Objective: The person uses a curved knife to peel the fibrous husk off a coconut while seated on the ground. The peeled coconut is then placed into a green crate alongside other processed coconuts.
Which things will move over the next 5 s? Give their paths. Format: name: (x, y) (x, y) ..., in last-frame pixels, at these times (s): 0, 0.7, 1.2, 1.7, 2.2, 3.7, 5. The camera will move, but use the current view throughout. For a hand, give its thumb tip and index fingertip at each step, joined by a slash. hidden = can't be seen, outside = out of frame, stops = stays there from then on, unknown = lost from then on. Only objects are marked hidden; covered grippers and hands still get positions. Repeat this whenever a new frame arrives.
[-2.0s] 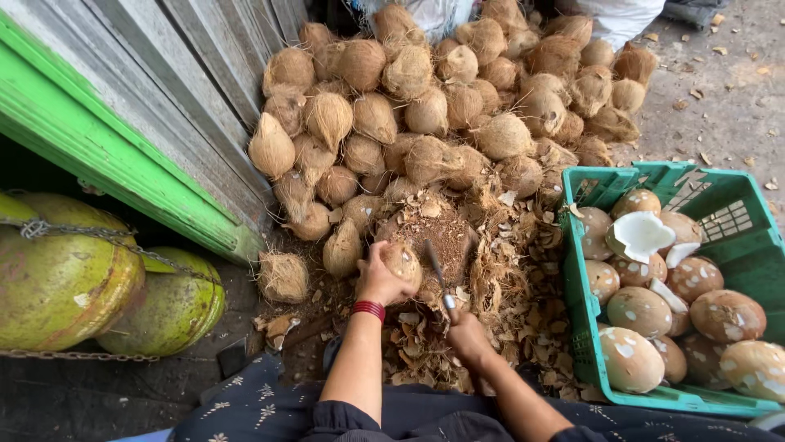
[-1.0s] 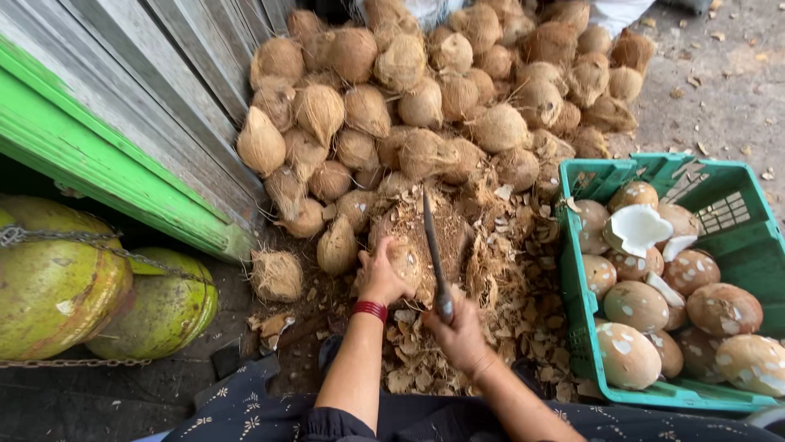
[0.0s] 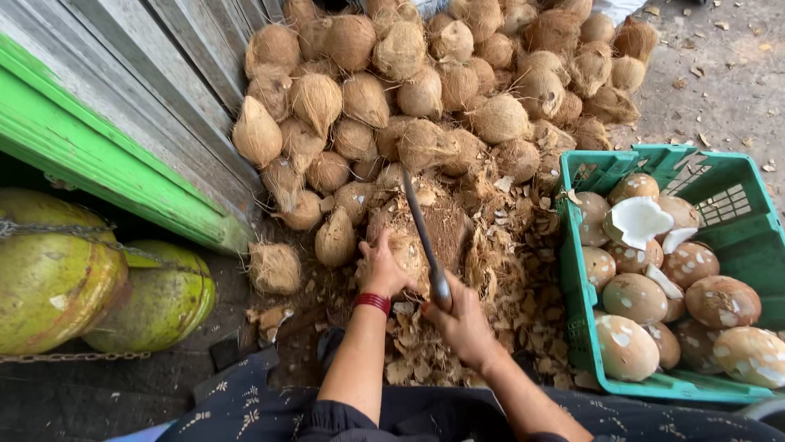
long-handled knife: (428, 252) (439, 278) (421, 270) (422, 274) (425, 244) (413, 267) (420, 255)
partly peeled coconut: (401, 255) (398, 254) (394, 258) (393, 256) (391, 261) (386, 268) (384, 269)
left hand: (420, 288)/(391, 234) (414, 286)/(393, 232) (409, 284)/(385, 233) (405, 283)/(384, 228) (405, 290)/(389, 241) (398, 292)/(378, 244) (402, 288)/(378, 243)
right hand: (432, 316)/(435, 311) (437, 334)/(439, 325) (425, 312)/(425, 309) (430, 315)/(429, 311) (431, 310)/(432, 306) (425, 323)/(425, 317) (424, 313)/(426, 308)

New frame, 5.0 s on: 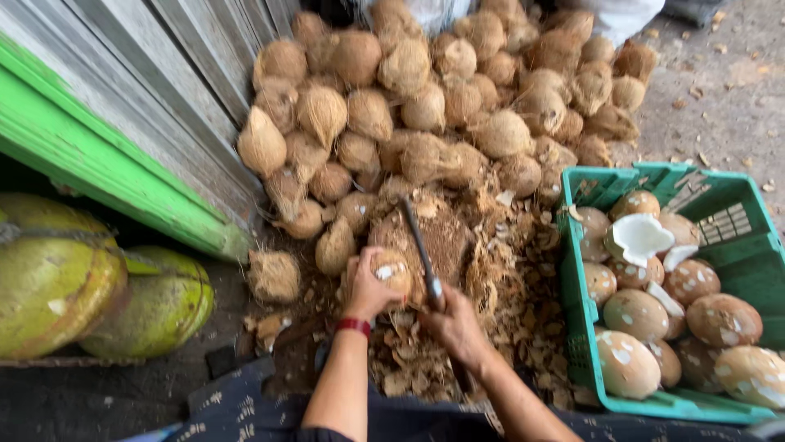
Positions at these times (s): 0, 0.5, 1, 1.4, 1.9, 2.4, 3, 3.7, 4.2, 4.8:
long-handled knife: (426, 262) (434, 261) (425, 267) (421, 278) (429, 272) (438, 259) (417, 261) (395, 284) (403, 276) (387, 289)
right hand: (428, 320)/(431, 315) (434, 320)/(437, 314) (427, 325)/(431, 321) (423, 334)/(426, 324) (435, 330)/(438, 323) (433, 319)/(438, 315) (434, 325)/(431, 319) (425, 330)/(418, 323) (425, 320)/(424, 318) (423, 334)/(419, 332)

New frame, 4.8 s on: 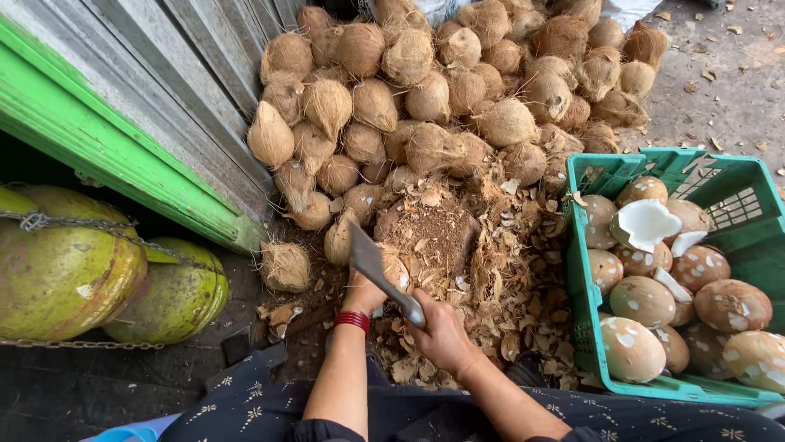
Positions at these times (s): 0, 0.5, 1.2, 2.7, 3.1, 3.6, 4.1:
long-handled knife: (385, 284) (392, 267) (413, 282) (410, 269) (443, 271) (428, 275) (441, 284)
left hand: (401, 298)/(376, 250) (396, 300)/(376, 250) (395, 301)/(370, 253) (408, 286)/(378, 242) (406, 286)/(373, 243) (408, 301)/(389, 245) (405, 285)/(394, 256)
right hand: (421, 327)/(417, 324) (416, 323)/(417, 319) (425, 333)/(422, 328) (432, 331)/(433, 322) (452, 324)/(450, 320) (434, 329)/(437, 323) (444, 336)/(443, 320)

